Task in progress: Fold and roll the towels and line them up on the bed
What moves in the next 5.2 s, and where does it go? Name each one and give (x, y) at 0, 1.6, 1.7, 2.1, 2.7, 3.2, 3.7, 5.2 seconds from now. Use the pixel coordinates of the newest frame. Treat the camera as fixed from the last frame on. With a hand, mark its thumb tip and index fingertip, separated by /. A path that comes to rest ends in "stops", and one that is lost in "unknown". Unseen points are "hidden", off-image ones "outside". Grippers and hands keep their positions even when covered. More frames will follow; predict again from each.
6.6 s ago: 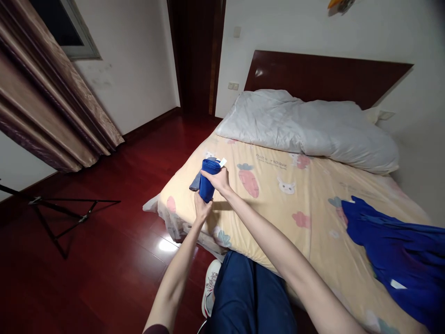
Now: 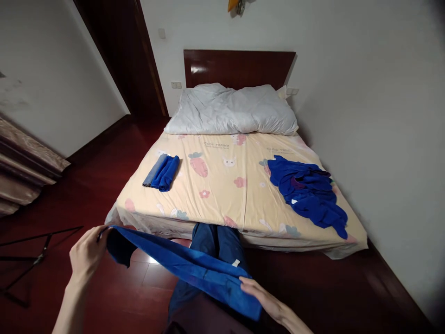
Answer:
lighter blue towel: (184, 264) (232, 179) (232, 168) (225, 182) (224, 190) (226, 187) stops
left hand: (107, 229)/(108, 227) (154, 160)/(158, 161) (154, 158)/(157, 156) (172, 196)/(176, 194) (173, 208)/(176, 206) (209, 196)/(208, 188) (217, 201)/(216, 192) (207, 203)/(205, 193)
right hand: (241, 289)/(235, 279) (312, 177)/(309, 176) unknown

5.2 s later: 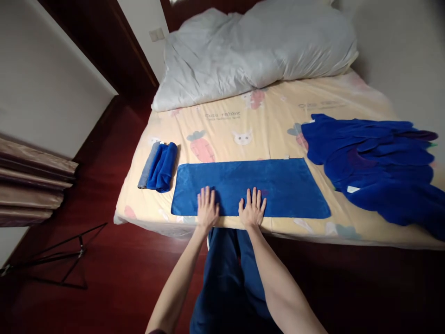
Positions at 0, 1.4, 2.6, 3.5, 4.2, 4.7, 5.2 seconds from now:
left hand: (216, 204)/(212, 191) (198, 190)/(195, 178) (193, 204)/(190, 190) (193, 205)/(191, 192) (224, 253)/(225, 239) (225, 251)/(226, 238) (226, 254)/(231, 245)
right hand: (242, 201)/(248, 190) (242, 198)/(250, 187) (266, 173)/(269, 163) (311, 203)/(320, 192) (265, 268)/(266, 248) (256, 276)/(256, 253) (255, 275)/(256, 253)

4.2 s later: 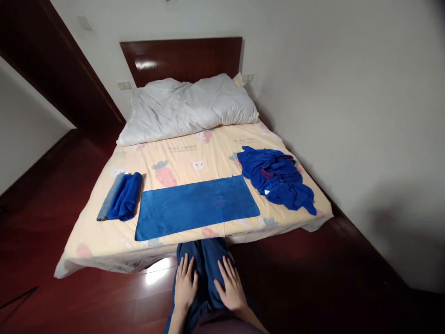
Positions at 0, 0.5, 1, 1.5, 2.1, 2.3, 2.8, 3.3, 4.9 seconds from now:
lighter blue towel: (198, 206) (198, 206) (198, 206) (198, 206) (198, 206) (198, 206) (198, 206) (198, 206) (191, 197)
left hand: (190, 266)/(191, 252) (191, 264)/(192, 253) (192, 266)/(196, 256) (192, 265)/(196, 257) (192, 265)/(196, 257) (192, 265)/(196, 257) (196, 257)/(197, 249) (203, 231)/(204, 227) (180, 225)/(181, 227)
right hand: (223, 267)/(223, 250) (218, 278)/(217, 258) (217, 278)/(217, 258) (217, 278)/(218, 258) (218, 278)/(218, 258) (217, 278)/(218, 258) (218, 277)/(217, 257) (202, 192)/(200, 190) (194, 169)/(196, 163)

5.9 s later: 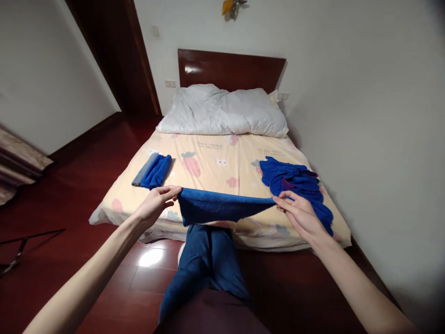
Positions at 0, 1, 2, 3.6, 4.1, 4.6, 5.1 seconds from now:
lighter blue towel: (221, 206) (213, 189) (213, 195) (214, 200) (214, 200) (214, 199) (214, 195)
left hand: (182, 187)/(180, 195) (193, 202)/(189, 204) (191, 215)/(188, 212) (198, 176)/(200, 176) (199, 175)/(199, 176) (198, 175)/(197, 173) (213, 181)/(212, 174)
right hand: (273, 200)/(280, 198) (233, 205)/(241, 207) (235, 218)/(239, 217) (226, 179)/(225, 177) (228, 178)/(227, 178) (231, 179)/(232, 178) (215, 182)/(216, 176)

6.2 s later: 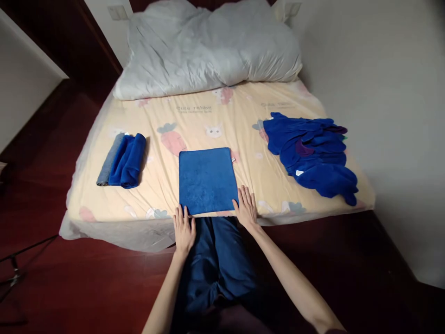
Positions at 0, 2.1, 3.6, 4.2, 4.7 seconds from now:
left hand: (194, 221)/(187, 207) (179, 210)/(178, 208) (181, 215)/(185, 209) (179, 208)/(182, 204) (180, 206)/(181, 206)
right hand: (234, 202)/(239, 188) (238, 205)/(241, 204) (238, 209)/(230, 203) (236, 203)/(235, 202) (234, 199)/(240, 206)

